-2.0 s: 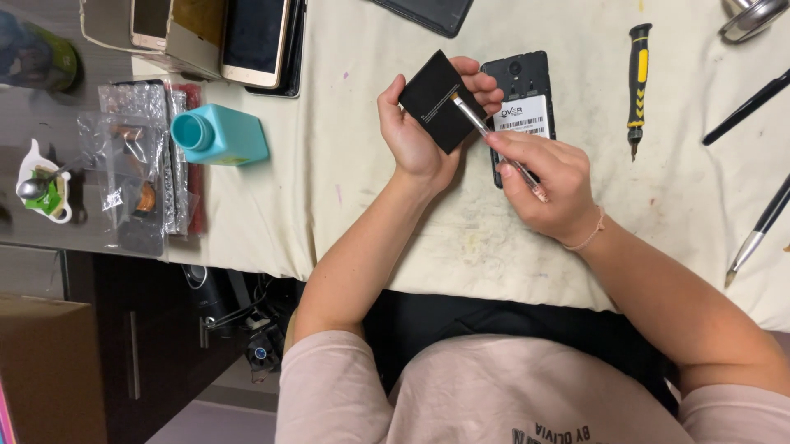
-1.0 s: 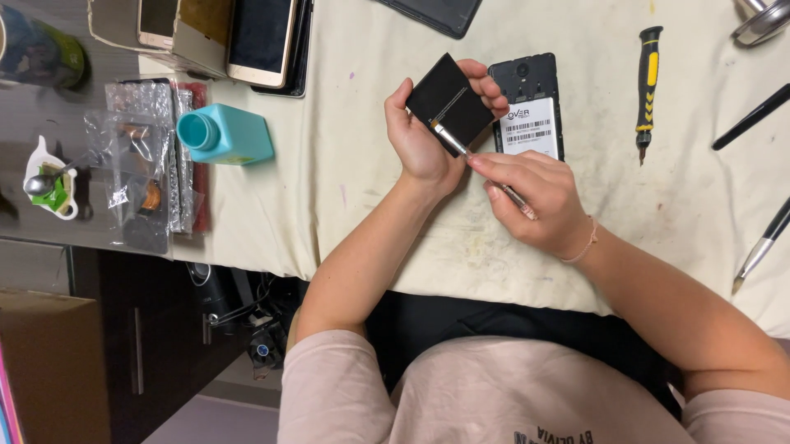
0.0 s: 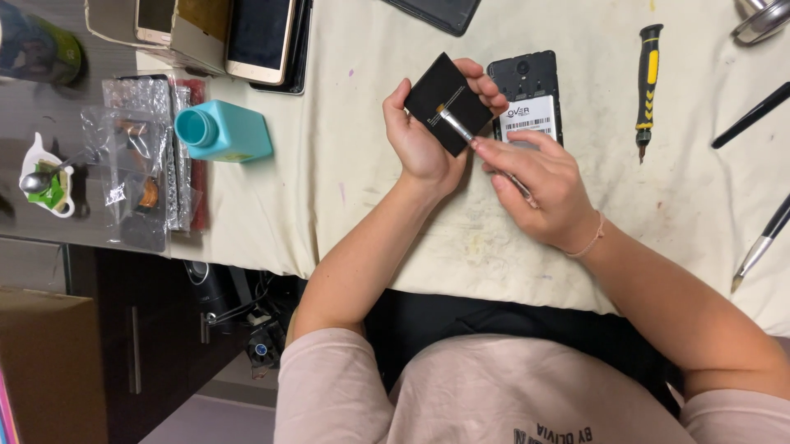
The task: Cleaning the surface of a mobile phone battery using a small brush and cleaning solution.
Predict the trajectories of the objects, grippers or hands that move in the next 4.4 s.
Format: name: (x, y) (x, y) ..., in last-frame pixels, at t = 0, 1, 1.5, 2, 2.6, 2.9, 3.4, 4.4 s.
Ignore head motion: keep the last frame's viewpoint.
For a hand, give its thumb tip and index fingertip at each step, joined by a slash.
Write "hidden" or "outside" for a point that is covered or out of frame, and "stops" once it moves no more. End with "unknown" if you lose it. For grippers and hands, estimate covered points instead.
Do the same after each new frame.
black phone battery: (448, 104) (458, 104) (457, 106) (462, 104) (463, 105) (461, 105) (462, 107) (467, 110)
small brush with clear pink handle: (488, 158) (511, 138) (497, 155) (490, 164) (498, 150) (510, 141) (514, 140) (492, 164)
left hand: (407, 79)/(477, 76) (419, 76)/(495, 79) (423, 77)/(496, 80) (427, 76)/(497, 78) (424, 79)/(491, 81) (425, 78)/(493, 81) (427, 80)/(495, 82) (434, 81)/(500, 87)
right hand: (499, 169)/(480, 150) (520, 156)/(503, 134) (503, 172)/(488, 153) (499, 177)/(480, 161) (509, 164)/(492, 146) (514, 160)/(500, 140) (519, 155)/(505, 136) (505, 172)/(488, 155)

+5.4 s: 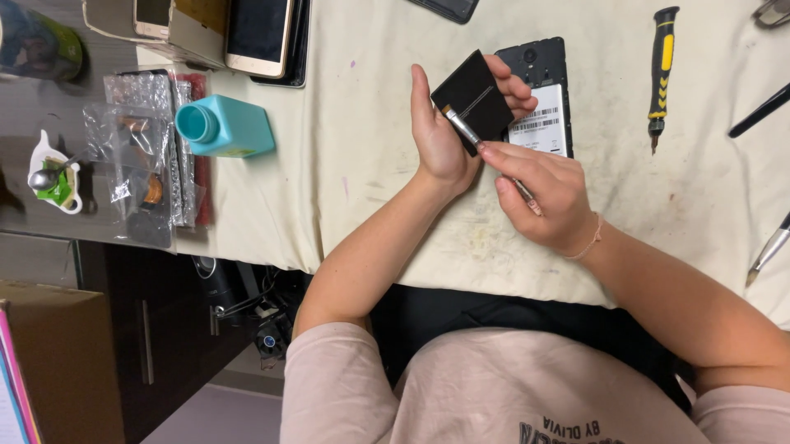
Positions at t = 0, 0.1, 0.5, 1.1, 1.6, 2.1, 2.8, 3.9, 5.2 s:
black phone battery: (473, 102) (472, 105) (473, 104) (472, 106) (472, 105) (475, 107) (473, 108) (478, 111) (512, 114)
small brush with clear pink handle: (492, 160) (493, 161) (506, 147) (514, 140) (507, 143) (490, 164) (519, 133) (491, 164) (589, 153)
left hand: (413, 67)/(506, 81) (414, 67)/(506, 81) (434, 72)/(509, 81) (439, 77)/(501, 74) (424, 68)/(503, 74) (439, 68)/(507, 77) (440, 69)/(507, 77) (451, 71)/(513, 79) (531, 106)/(553, 74)
right hand: (504, 174)/(488, 155) (502, 176)/(485, 158) (512, 166)/(499, 145) (527, 152)/(514, 130) (515, 161)/(500, 140) (504, 175)/(486, 160) (523, 156)/(510, 134) (506, 173)/(489, 155) (577, 142)/(583, 133)

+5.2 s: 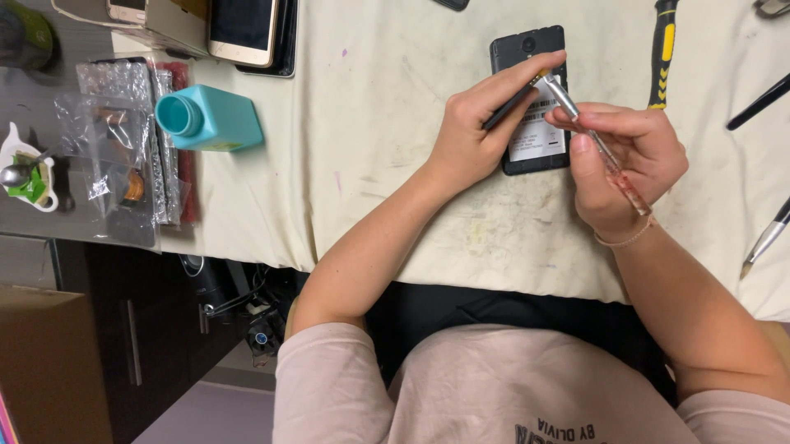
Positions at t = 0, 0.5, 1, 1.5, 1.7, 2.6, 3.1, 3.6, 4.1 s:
small brush with clear pink handle: (594, 143) (574, 158) (551, 186) (565, 168) (583, 154) (581, 158) (549, 190) (549, 195) (558, 182)
right hand: (581, 132)/(588, 122) (563, 146)/(565, 137) (540, 171)/(538, 164) (553, 155)/(556, 146) (571, 140)/(572, 135) (565, 148)/(567, 139) (539, 174)/(536, 170) (539, 177)/(534, 175) (550, 167)/(547, 161)

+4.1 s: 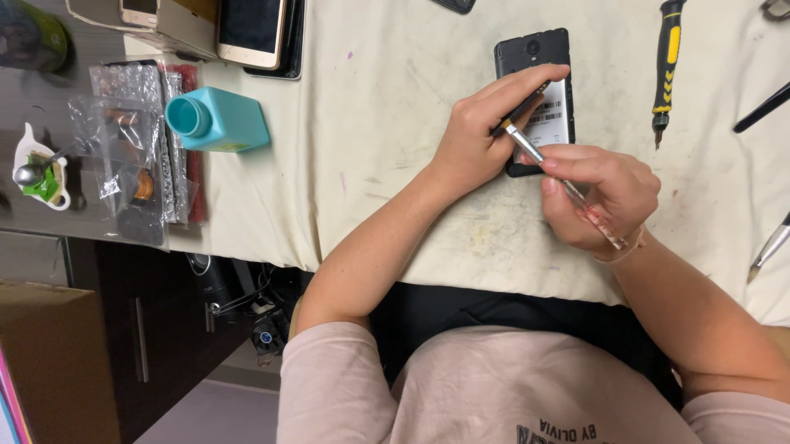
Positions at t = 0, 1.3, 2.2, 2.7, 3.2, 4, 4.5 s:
black phone battery: (520, 109) (520, 112) (520, 109) (507, 106) (555, 100) (536, 102) (529, 99)
small brush with clear pink handle: (562, 184) (600, 155) (563, 187) (610, 185) (646, 108) (665, 117) (632, 145)
left hand: (528, 106)/(561, 74) (538, 101)/(563, 76) (531, 104)/(560, 76) (526, 89)/(547, 63) (540, 105)/(544, 87) (549, 110)/(570, 60) (538, 100)/(560, 63)
right hand: (553, 169)/(550, 163) (586, 141)/(587, 134) (551, 173)/(547, 172) (597, 178)/(598, 150) (580, 111)/(626, 96) (655, 135)/(657, 77) (634, 148)/(618, 107)

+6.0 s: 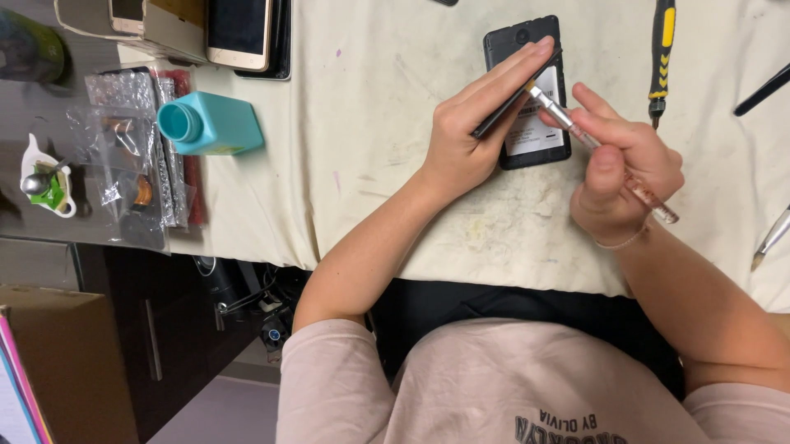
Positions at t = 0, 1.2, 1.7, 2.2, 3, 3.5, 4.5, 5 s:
small brush with clear pink handle: (601, 153) (553, 185) (593, 153) (616, 134) (630, 131) (597, 156) (574, 172) (566, 178)
right hand: (602, 148)/(578, 120) (555, 185)/(530, 159) (591, 146)/(569, 121) (619, 119)/(599, 98) (635, 123)/(608, 98) (610, 139)/(586, 116) (586, 158)/(561, 136) (569, 169)/(543, 151)

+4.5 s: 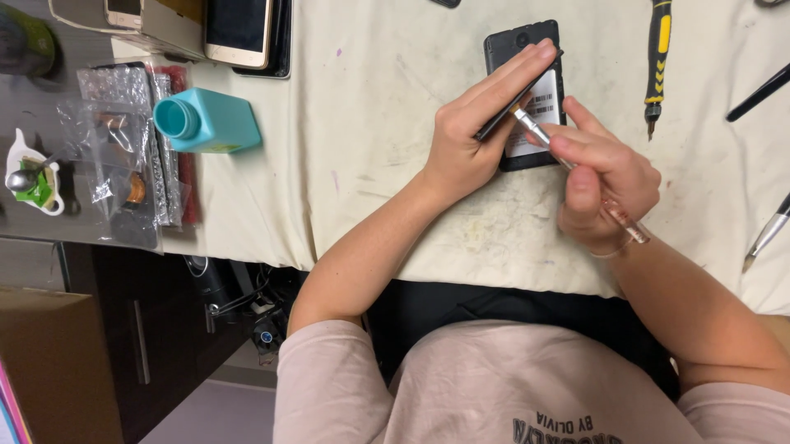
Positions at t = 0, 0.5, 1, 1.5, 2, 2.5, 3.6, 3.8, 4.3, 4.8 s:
black phone battery: (518, 96) (523, 96) (523, 96) (522, 95) (525, 102) (521, 101) (527, 120) (508, 105) stops
small brush with clear pink handle: (579, 174) (571, 180) (554, 199) (569, 181) (586, 168) (622, 140) (601, 133) (608, 148) (597, 153) (557, 188)
left hand: (525, 95)/(547, 57) (529, 100)/(547, 58) (528, 96)/(546, 58) (525, 102)/(545, 58) (533, 104)/(552, 64) (530, 100)/(548, 61) (548, 120)/(570, 72) (525, 99)/(553, 59) (522, 101)/(551, 61) (514, 111)/(549, 58)
right hand: (592, 160)/(566, 139) (576, 171)/(548, 153) (555, 192)/(527, 173) (574, 173)/(549, 152) (595, 158)/(568, 138) (630, 130)/(606, 109) (569, 124)/(581, 104) (596, 142)/(592, 101) (576, 143)/(564, 116) (542, 174)/(528, 153)

